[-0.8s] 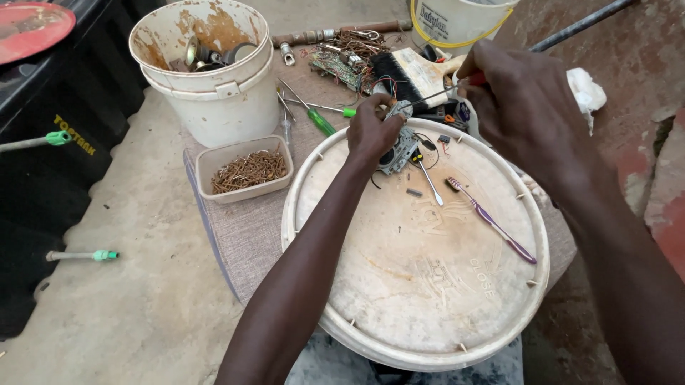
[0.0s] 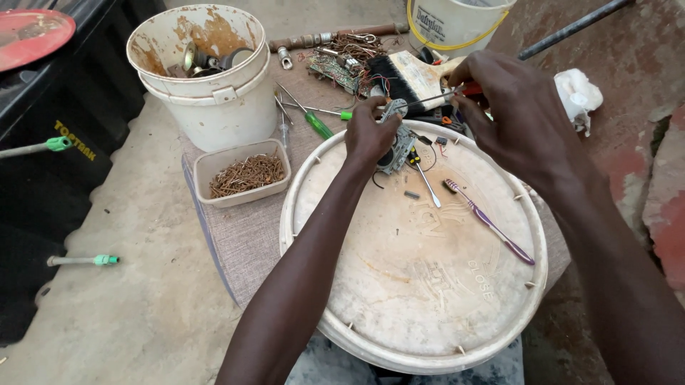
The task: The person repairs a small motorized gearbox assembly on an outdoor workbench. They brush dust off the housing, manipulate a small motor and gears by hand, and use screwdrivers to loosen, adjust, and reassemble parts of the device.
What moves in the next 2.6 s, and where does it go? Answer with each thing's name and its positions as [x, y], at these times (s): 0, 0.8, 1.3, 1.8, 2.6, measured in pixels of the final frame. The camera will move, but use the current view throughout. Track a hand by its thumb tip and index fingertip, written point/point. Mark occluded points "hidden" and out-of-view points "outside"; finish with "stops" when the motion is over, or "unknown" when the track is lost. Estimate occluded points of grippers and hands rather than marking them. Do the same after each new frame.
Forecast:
small gray motorized gearbox assembly: [395, 137] [393, 132] [402, 95] [406, 79] [406, 103]
red-handled screwdriver: [451, 94] [453, 100] [473, 128] [443, 160] [471, 63]
left hand: [399, 114]/[383, 100] [396, 110]/[383, 93] [405, 86]/[395, 62] [405, 76]/[393, 49] [401, 75]/[393, 51]
right hand: [459, 100]/[462, 92] [462, 107]/[465, 91] [484, 139]/[479, 129] [444, 166]/[447, 153] [451, 71]/[445, 63]

